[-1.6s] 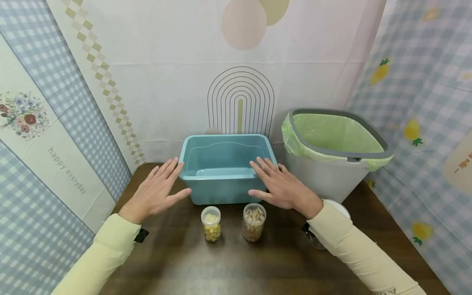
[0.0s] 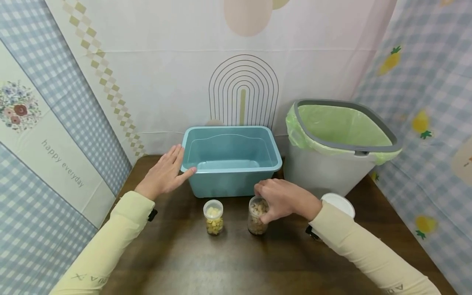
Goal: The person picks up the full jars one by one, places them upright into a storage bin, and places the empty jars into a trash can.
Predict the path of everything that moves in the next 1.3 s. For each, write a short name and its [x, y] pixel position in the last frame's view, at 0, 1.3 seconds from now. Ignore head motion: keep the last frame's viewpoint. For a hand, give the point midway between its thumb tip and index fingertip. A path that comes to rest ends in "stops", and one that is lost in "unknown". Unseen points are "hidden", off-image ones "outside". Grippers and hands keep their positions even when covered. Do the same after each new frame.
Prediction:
small clear jar of tan nuts: [258, 216] [253, 152]
right hand: [262, 208] [259, 138]

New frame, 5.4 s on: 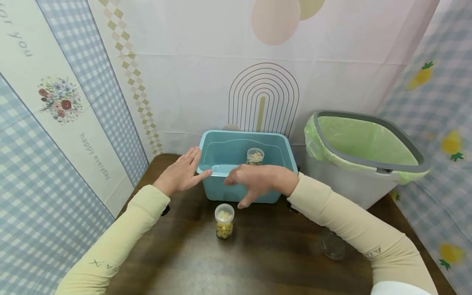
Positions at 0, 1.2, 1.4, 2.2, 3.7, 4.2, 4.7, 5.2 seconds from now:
small clear jar of yellow pieces: [224, 222] [243, 226] [247, 223] [263, 177] [249, 161] [248, 168] stops
right hand: [232, 196] [244, 219] [249, 215] [267, 169] [249, 154] [248, 162] [256, 148] [284, 142]

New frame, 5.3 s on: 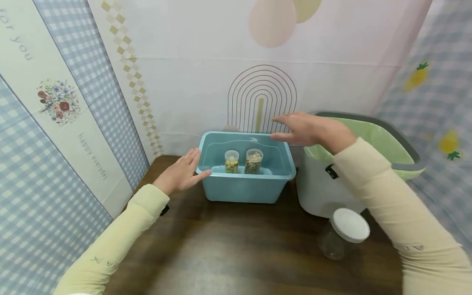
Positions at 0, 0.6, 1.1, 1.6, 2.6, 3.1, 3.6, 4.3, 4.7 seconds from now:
empty clear jar with white lid: [341, 234] [341, 234] [341, 234] [341, 234] [341, 234] [341, 234] [347, 227] [325, 213] [311, 189]
right hand: [274, 129] [365, 137] [401, 145] [402, 147] unknown

